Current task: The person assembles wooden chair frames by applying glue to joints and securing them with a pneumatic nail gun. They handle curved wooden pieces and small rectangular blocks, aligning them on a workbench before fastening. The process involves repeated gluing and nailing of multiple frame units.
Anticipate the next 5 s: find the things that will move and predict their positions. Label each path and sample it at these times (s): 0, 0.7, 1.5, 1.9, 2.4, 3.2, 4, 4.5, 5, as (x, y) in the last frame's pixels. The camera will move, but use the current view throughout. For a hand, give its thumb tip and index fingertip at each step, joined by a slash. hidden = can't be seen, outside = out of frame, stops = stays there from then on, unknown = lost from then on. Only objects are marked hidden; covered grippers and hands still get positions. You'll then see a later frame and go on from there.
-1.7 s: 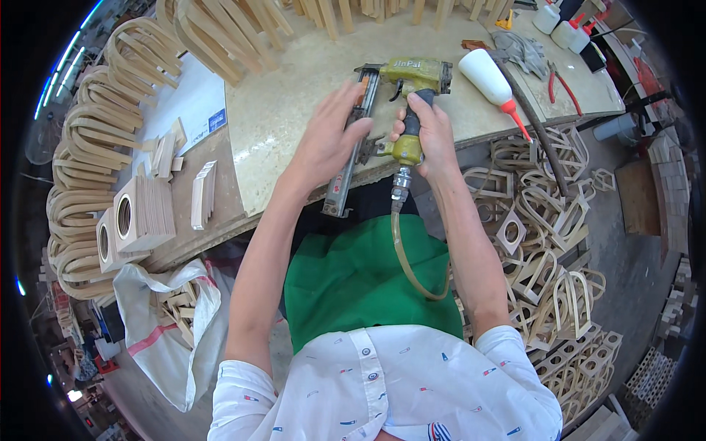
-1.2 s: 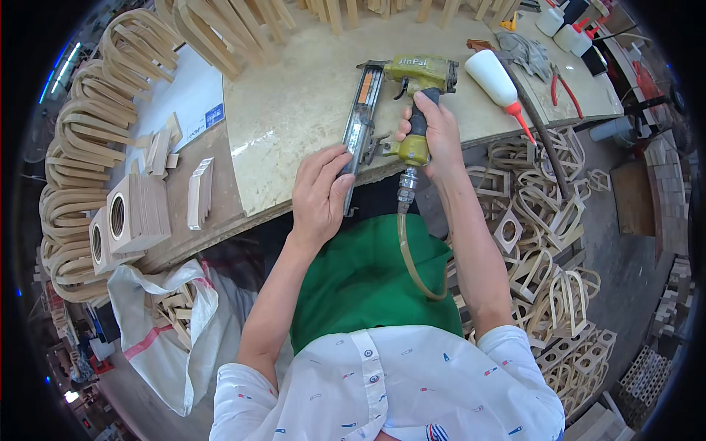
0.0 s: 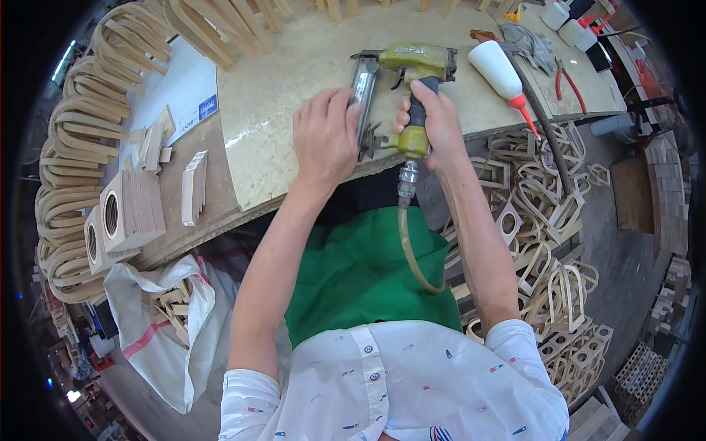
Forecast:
green pneumatic nail gun: (408, 82) (418, 58) (423, 51) stops
four-legged arched wooden frame: hidden hidden outside outside outside (253, 54) (266, 61) (274, 75) (266, 74)
small flat wooden strip: hidden hidden hidden hidden hidden hidden (193, 185) (290, 179) (320, 137)
left hand: (355, 108)/(353, 96) (244, 172)/(232, 157) (179, 17)/(169, 8) outside outside/(146, 7) (209, 81)/(190, 78) (193, 196)/(181, 199) (269, 176)/(264, 154) (287, 153)/(289, 135)
right hand: (416, 83)/(413, 93) (440, 53)/(435, 63) (345, 150)/(339, 132) (340, 147)/(335, 139) (337, 144)/(333, 137) (348, 120)/(356, 90) (336, 115)/(340, 97) (314, 174)/(302, 164) (334, 132)/(332, 121)

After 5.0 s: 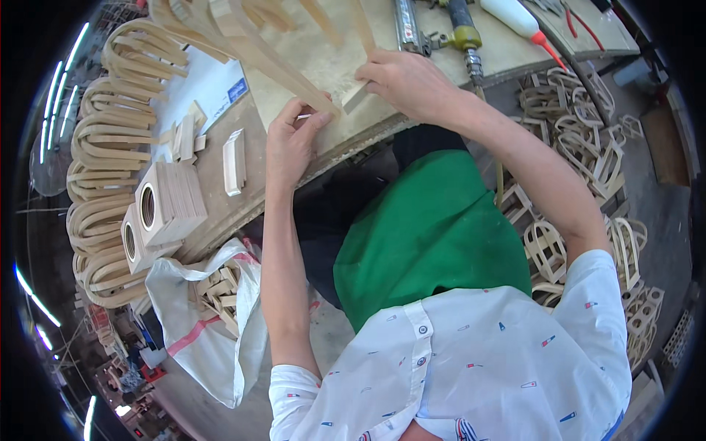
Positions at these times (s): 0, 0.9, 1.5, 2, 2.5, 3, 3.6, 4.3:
green pneumatic nail gun: (441, 13) (441, 13) (441, 13) (443, 9) (454, 16) (419, 136) (411, 136) (412, 135)
four-legged arched wooden frame: (292, 39) (283, 42) (292, 38) (299, 29) (306, 32) (290, 43) stops
small flat wooden strip: (357, 94) (348, 98) (353, 95) (368, 84) (369, 82) (365, 82) stops
left hand: (326, 113)/(326, 97) (340, 120)/(336, 96) (344, 116)/(342, 106) (344, 117)/(346, 101) (344, 115)/(342, 106) (342, 116)/(344, 100) (343, 117)/(346, 95) (338, 120)/(342, 103)
right hand: (371, 87)/(367, 76) (365, 90)/(359, 83) (366, 88)/(360, 79) (448, 2)/(470, 8) (456, 10)/(455, 16) (428, 144)/(419, 138) (417, 147)/(410, 140) (416, 148)/(408, 142)

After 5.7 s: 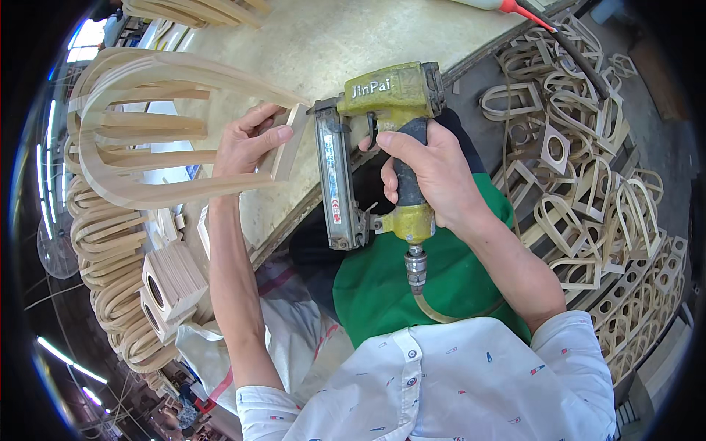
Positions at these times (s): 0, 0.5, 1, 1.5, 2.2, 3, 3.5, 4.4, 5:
green pneumatic nail gun: (382, 123) (428, 71) (381, 120) (375, 132) (375, 135) (350, 2) (356, 6) (364, 48) (364, 48)
four-legged arched wooden frame: (176, 127) (194, 118) (229, 103) (232, 107) (233, 110) (221, 95) (229, 81) (211, 108) (215, 126)
small flat wooden strip: (289, 142) (295, 137) (298, 130) (298, 131) (298, 132) (290, 137) (302, 127) (252, 115) (245, 118)
small flat wooden strip: hidden hidden hidden hidden hidden hidden hidden (204, 233) (281, 193)
left hand: (289, 130)/(289, 106) (297, 125)/(293, 100) (303, 118)/(302, 89) (301, 117)/(299, 90) (300, 117)/(301, 88) (246, 141)/(242, 121) (220, 149)/(215, 139) (213, 247)/(204, 248) (250, 205)/(235, 180)
right hand: (383, 136)/(371, 128) (440, 83)/(420, 84) (426, 133)/(367, 106) (401, 138)/(361, 119) (398, 141)/(361, 122) outside/(379, 0) outside (299, 103)/(293, 85) (296, 178)/(282, 168)

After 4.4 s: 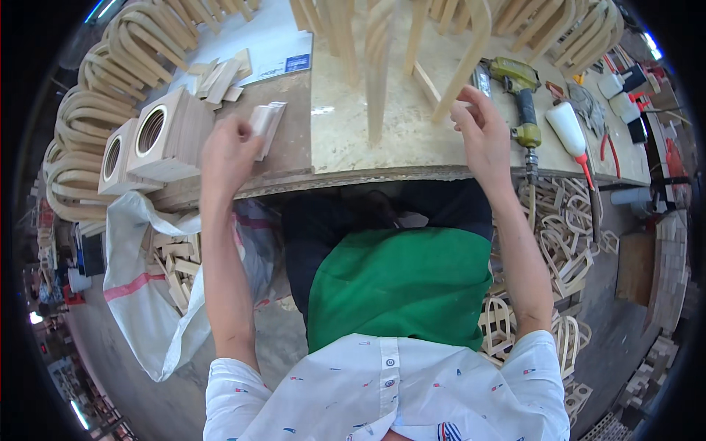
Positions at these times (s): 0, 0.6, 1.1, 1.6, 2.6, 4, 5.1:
green pneumatic nail gun: (510, 88) (510, 88) (510, 88) (510, 88) (510, 88) (441, 191) (440, 190)
four-legged arched wooden frame: (406, 50) (392, 61) (382, 47) (379, 44) (384, 39) (377, 50) (376, 50)
small flat wooden strip: (428, 86) (430, 84) (441, 85) (442, 84) (445, 84) (440, 87) (441, 88)
small flat wooden strip: (259, 121) (397, 150) (408, 129) (402, 128) (406, 128) (417, 120) (417, 121)
left hand: (255, 140)/(244, 134) (353, 136)/(353, 107) (373, 135)/(379, 118) (384, 147)/(396, 119) (386, 141)/(389, 133) (383, 142)/(389, 133) (382, 142)/(392, 127)
right hand: (454, 111)/(458, 97) (417, 151)/(417, 135) (426, 131)/(427, 122) (417, 127)/(418, 118) (427, 124)/(428, 116) (448, 203)/(437, 194) (446, 203)/(436, 194)

